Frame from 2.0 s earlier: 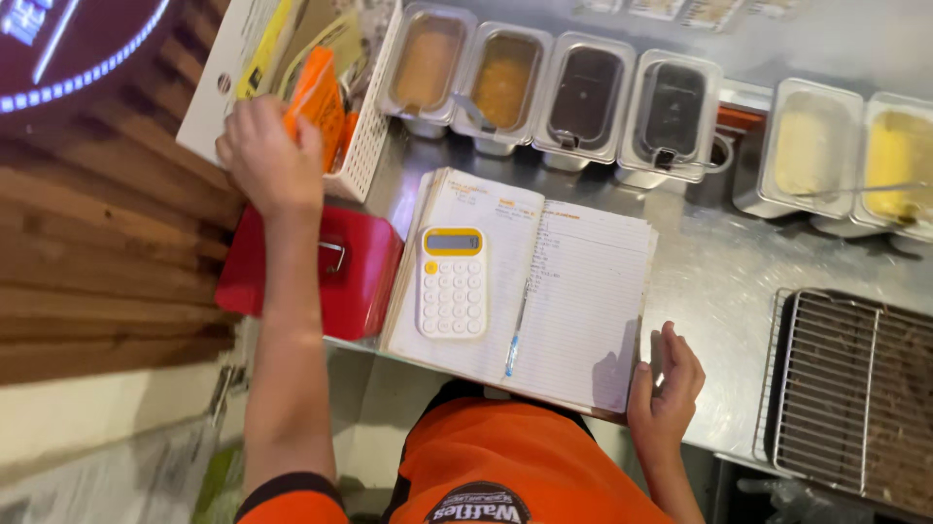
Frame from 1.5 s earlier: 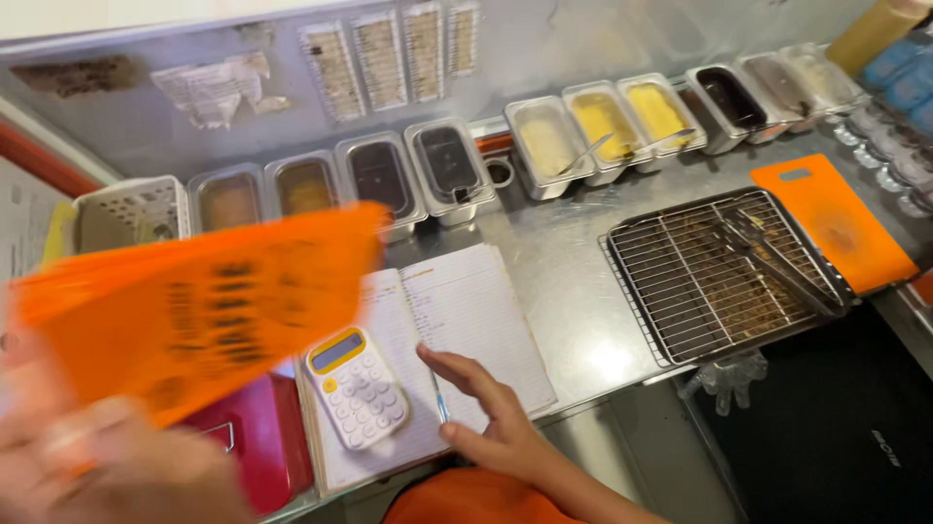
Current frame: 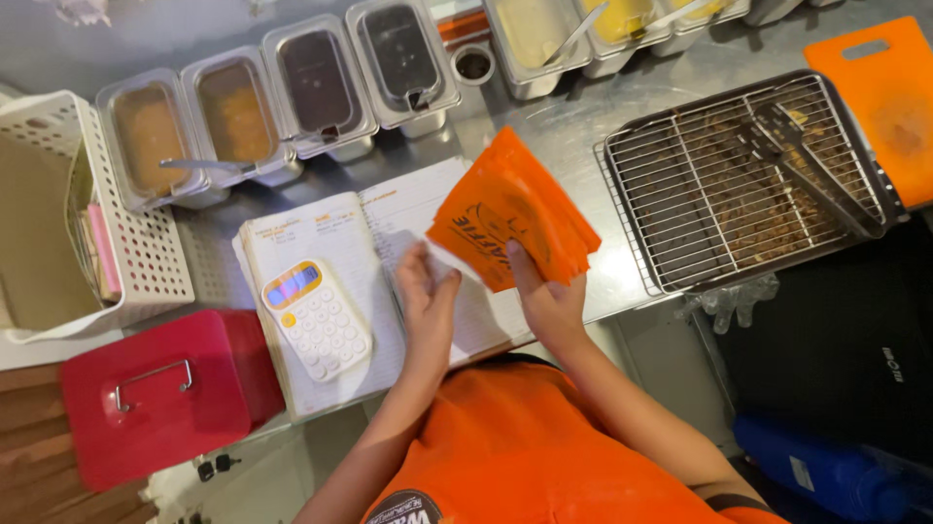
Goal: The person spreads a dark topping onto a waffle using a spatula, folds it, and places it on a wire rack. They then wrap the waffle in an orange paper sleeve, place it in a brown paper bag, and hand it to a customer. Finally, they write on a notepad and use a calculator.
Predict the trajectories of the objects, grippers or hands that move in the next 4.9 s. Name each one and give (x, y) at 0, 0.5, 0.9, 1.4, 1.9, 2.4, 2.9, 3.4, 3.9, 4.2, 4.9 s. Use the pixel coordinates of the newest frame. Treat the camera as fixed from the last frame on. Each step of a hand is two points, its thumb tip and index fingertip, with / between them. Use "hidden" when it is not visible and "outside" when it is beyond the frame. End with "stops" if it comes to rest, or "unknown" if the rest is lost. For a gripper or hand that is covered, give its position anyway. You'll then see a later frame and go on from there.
stack of orange paper sleeves: (513, 214) (489, 269) (515, 274) (503, 292) (499, 295) (479, 262) (245, 366) outside outside (42, 269) (61, 225)
left hand: (444, 270)/(419, 241) (486, 253)/(458, 217) (464, 275)/(439, 225) (484, 324)/(518, 329) (476, 318)/(435, 260) (389, 334)/(405, 292) (200, 410)/(158, 422) outside outside (5, 265)/outside (67, 253)/(57, 277)
right hand: (512, 251)/(515, 227) (481, 290)/(485, 251) (509, 282)/(513, 256) (517, 293)/(512, 261) (508, 303)/(509, 270) (483, 276)/(491, 240) (399, 282)/(366, 262) (121, 367)/(93, 312) (72, 403)/(24, 339) (97, 419)/(33, 390) outside

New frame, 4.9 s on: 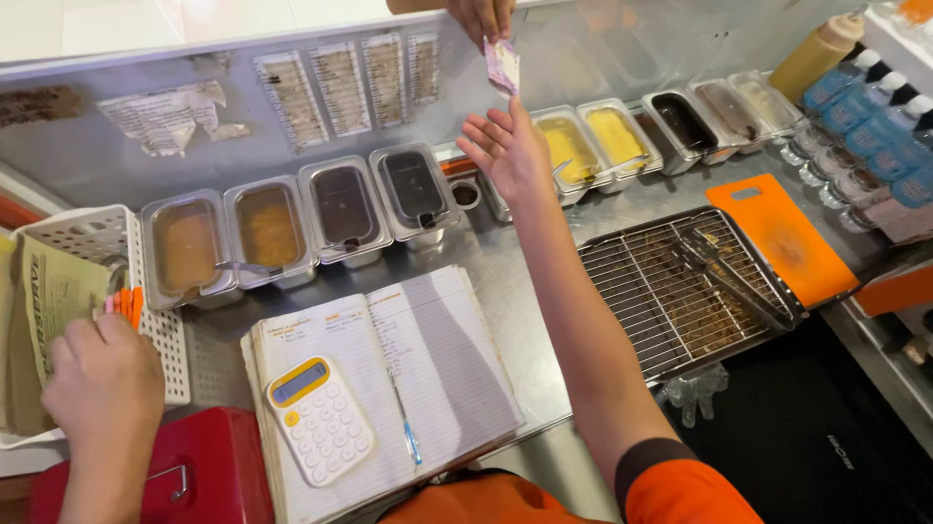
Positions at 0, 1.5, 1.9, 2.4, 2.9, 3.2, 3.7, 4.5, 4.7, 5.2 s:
stack of orange paper sleeves: (128, 306) (163, 341) stops
single orange waffle sleeve: hidden (377, 346) (489, 357) (489, 357) (491, 348) (482, 349) (485, 346) (490, 334) stops
folded purple banknote: (501, 65) (551, 272) (524, 325) (512, 346) (494, 357) (498, 353) (506, 352) stops
blue pen: (404, 419) (404, 419) (404, 419) (438, 404) (427, 375) (408, 332) (407, 309) (418, 300) stops
left hand: (121, 333)/(109, 354) (339, 352)/(345, 329) (417, 330)/(401, 321) (422, 372)/(424, 361) (439, 332)/(437, 331) (437, 321)/(434, 319) (433, 306)/(432, 309) stops
right hand: (519, 100)/(493, 110) (566, 277)/(559, 267) (538, 332)/(544, 300) (528, 355)/(533, 320) (514, 367)/(502, 347) (516, 366)/(514, 332) stops

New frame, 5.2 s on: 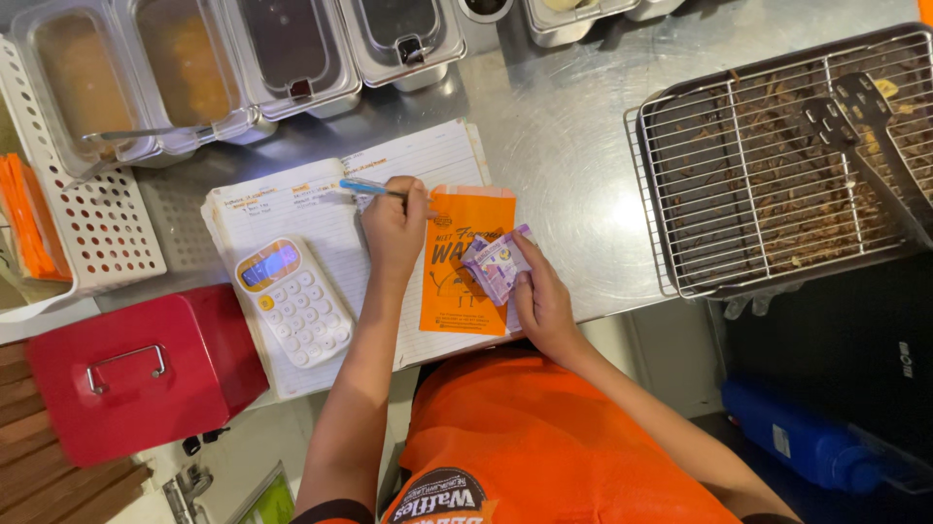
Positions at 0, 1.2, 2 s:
single orange waffle sleeve: (468, 261) (490, 305) (713, 290)
folded purple banknote: (497, 263) (508, 242) (743, 260)
blue pen: (376, 191) (399, 309) (399, 309)
left hand: (423, 184)/(423, 193) (428, 264)/(414, 256) (324, 323)/(326, 311)
right hand: (524, 276)/(520, 236) (532, 263)/(538, 211) (746, 281)/(818, 261)

